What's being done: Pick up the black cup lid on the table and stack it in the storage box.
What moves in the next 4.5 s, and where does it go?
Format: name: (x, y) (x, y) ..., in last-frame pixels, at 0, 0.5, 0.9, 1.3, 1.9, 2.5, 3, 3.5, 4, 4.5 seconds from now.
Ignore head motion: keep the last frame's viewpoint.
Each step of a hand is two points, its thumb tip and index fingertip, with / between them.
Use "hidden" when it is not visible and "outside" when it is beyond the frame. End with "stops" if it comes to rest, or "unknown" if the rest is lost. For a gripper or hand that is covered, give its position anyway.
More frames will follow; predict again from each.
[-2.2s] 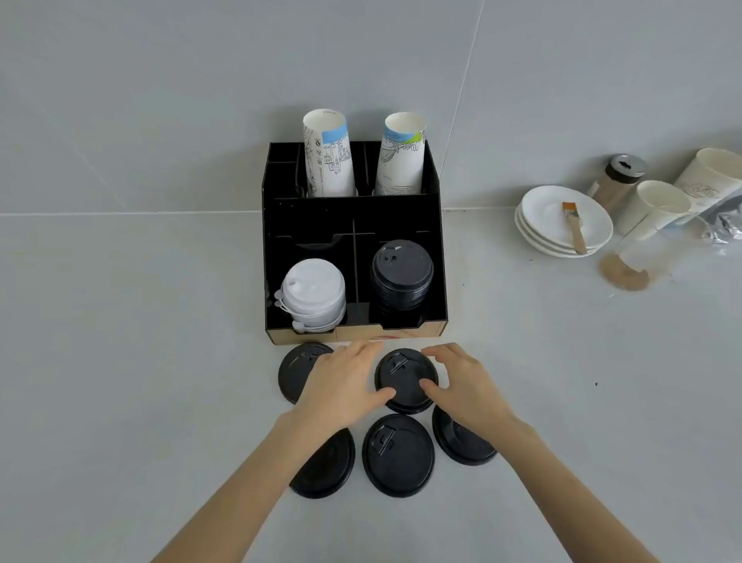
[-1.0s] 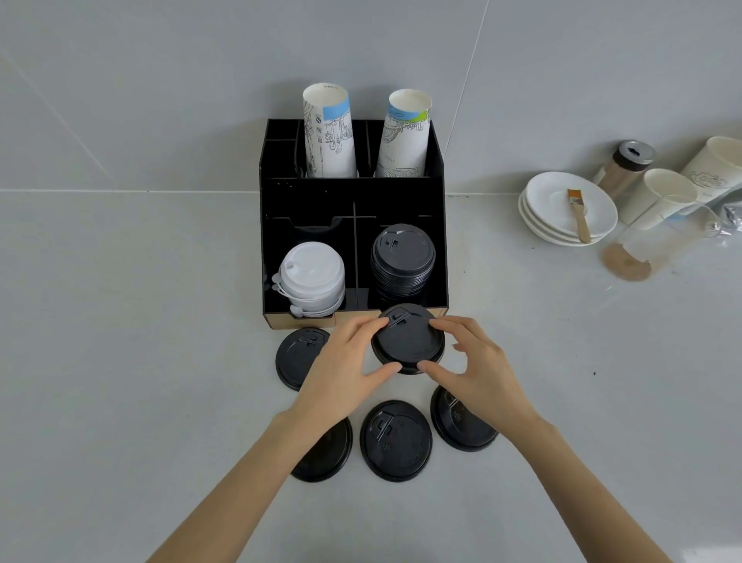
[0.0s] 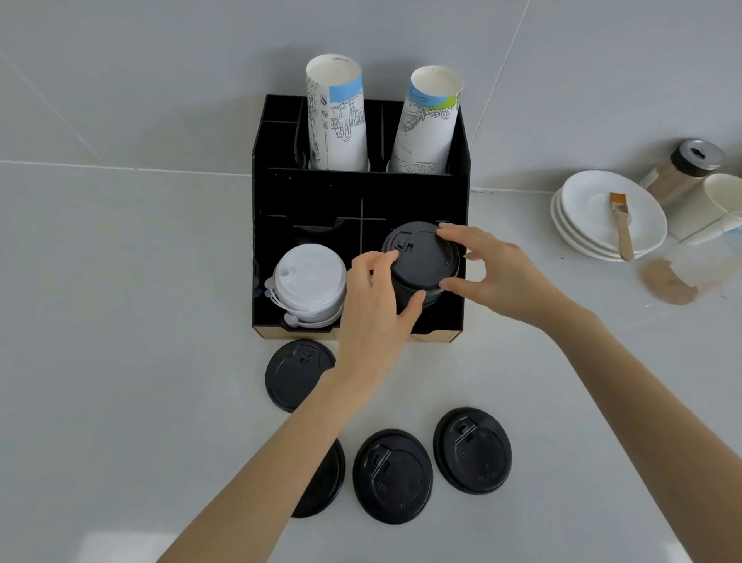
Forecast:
black cup lid: (472, 449) (472, 449) (472, 449) (472, 449) (473, 449) (462, 419) (436, 328) (425, 263) (419, 254) (419, 255)
left hand: (417, 290)/(393, 251) (411, 298)/(394, 254) (405, 311)/(394, 264) (439, 385)/(432, 333) (457, 467)/(453, 406) (454, 445)/(443, 375) (427, 357)/(411, 291) (420, 293)/(389, 244) (417, 284)/(382, 245) (412, 287)/(383, 246)
right hand: (441, 280)/(435, 227) (438, 279)/(430, 235) (449, 295)/(445, 246) (480, 369)/(482, 314) (489, 483)/(493, 413) (474, 451)/(481, 389) (454, 360)/(461, 299) (438, 289)/(436, 231) (430, 277)/(426, 223) (429, 283)/(427, 227)

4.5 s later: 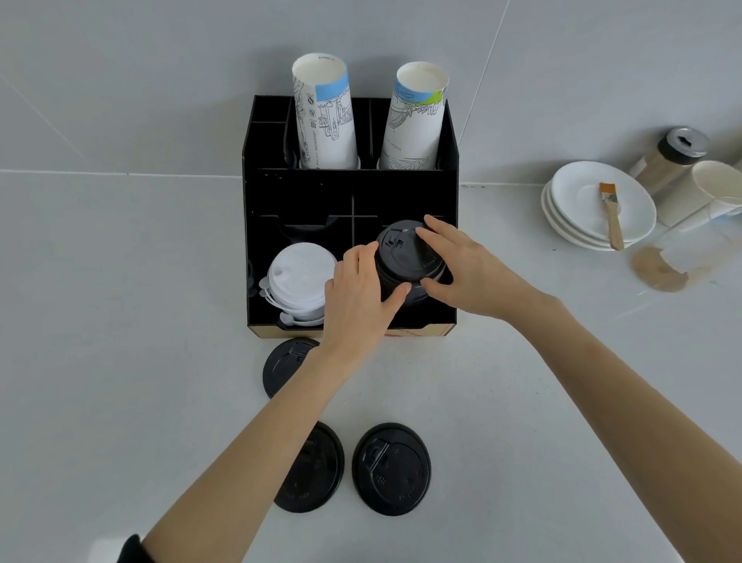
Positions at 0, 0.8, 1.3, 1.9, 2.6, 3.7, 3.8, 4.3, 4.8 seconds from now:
black cup lid: (391, 469) (391, 469) (394, 466) (397, 439) (412, 322) (411, 247) (410, 247) (402, 250) (402, 250)
left hand: (404, 282)/(374, 242) (387, 455)/(375, 395) (387, 499)/(374, 432) (389, 475)/(377, 408) (402, 346)/(385, 285) (404, 270)/(387, 228) (403, 272)/(387, 229) (354, 301)/(339, 256) (285, 377)/(279, 338)
right hand: (421, 278)/(418, 222) (419, 431)/(417, 366) (414, 505)/(406, 438) (421, 472)/(418, 413) (431, 346)/(430, 287) (422, 272)/(424, 226) (422, 274)/(424, 227) (401, 291)/(396, 240) (335, 373)/(329, 330)

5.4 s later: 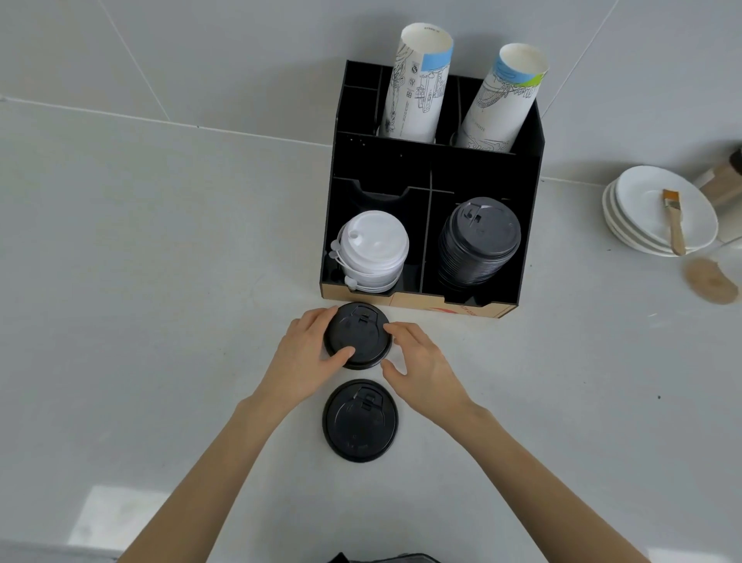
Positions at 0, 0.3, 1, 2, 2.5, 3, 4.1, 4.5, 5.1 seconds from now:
black cup lid: (358, 335) (365, 344) (376, 339) (500, 251) (491, 223) (491, 224) stops
black cup lid: (359, 420) (359, 420) (359, 420) (359, 420) (359, 420) (359, 420) (359, 420) (362, 422) (374, 410)
left hand: (352, 346)/(338, 304) (352, 362)/(337, 313) (374, 359)/(357, 314) (485, 272)/(459, 228) (484, 249)/(453, 217) (486, 250)/(453, 221) (364, 397)/(352, 356) (357, 416)/(346, 373) (362, 431)/(351, 375)
right hand: (381, 356)/(383, 319) (376, 355)/(384, 315) (391, 364)/(395, 313) (515, 278)/(513, 218) (512, 247)/(496, 194) (508, 247)/(495, 199) (409, 407)/(405, 357) (392, 442)/(387, 402) (395, 416)/(398, 377)

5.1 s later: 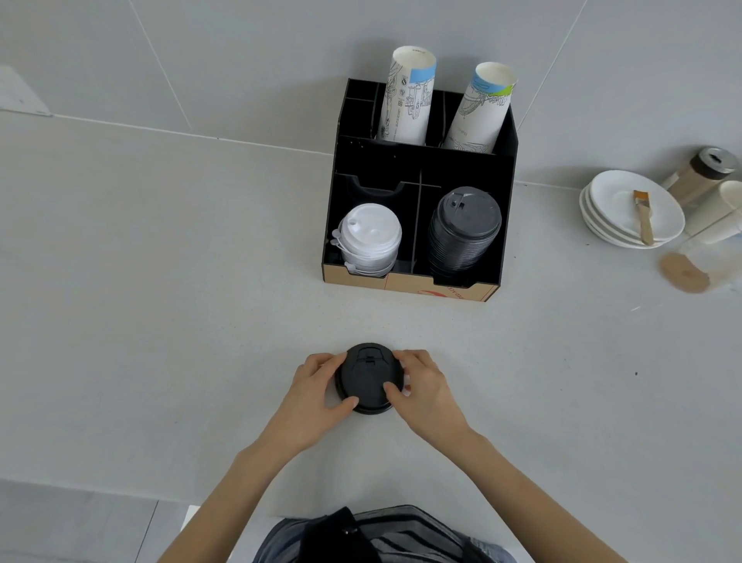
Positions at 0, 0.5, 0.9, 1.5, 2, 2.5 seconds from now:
black cup lid: (369, 377) (420, 334) (466, 276) (475, 213) (469, 210) (468, 211)
left hand: (357, 393)/(348, 345) (415, 351)/(400, 305) (468, 300)/(440, 251) (492, 237)/(443, 207) (489, 229)/(442, 202) (475, 236)/(444, 202)
right hand: (387, 380)/(390, 348) (445, 320)/(441, 298) (492, 256)/(488, 234) (501, 200)/(485, 179) (487, 197)/(473, 179) (479, 205)/(474, 184)

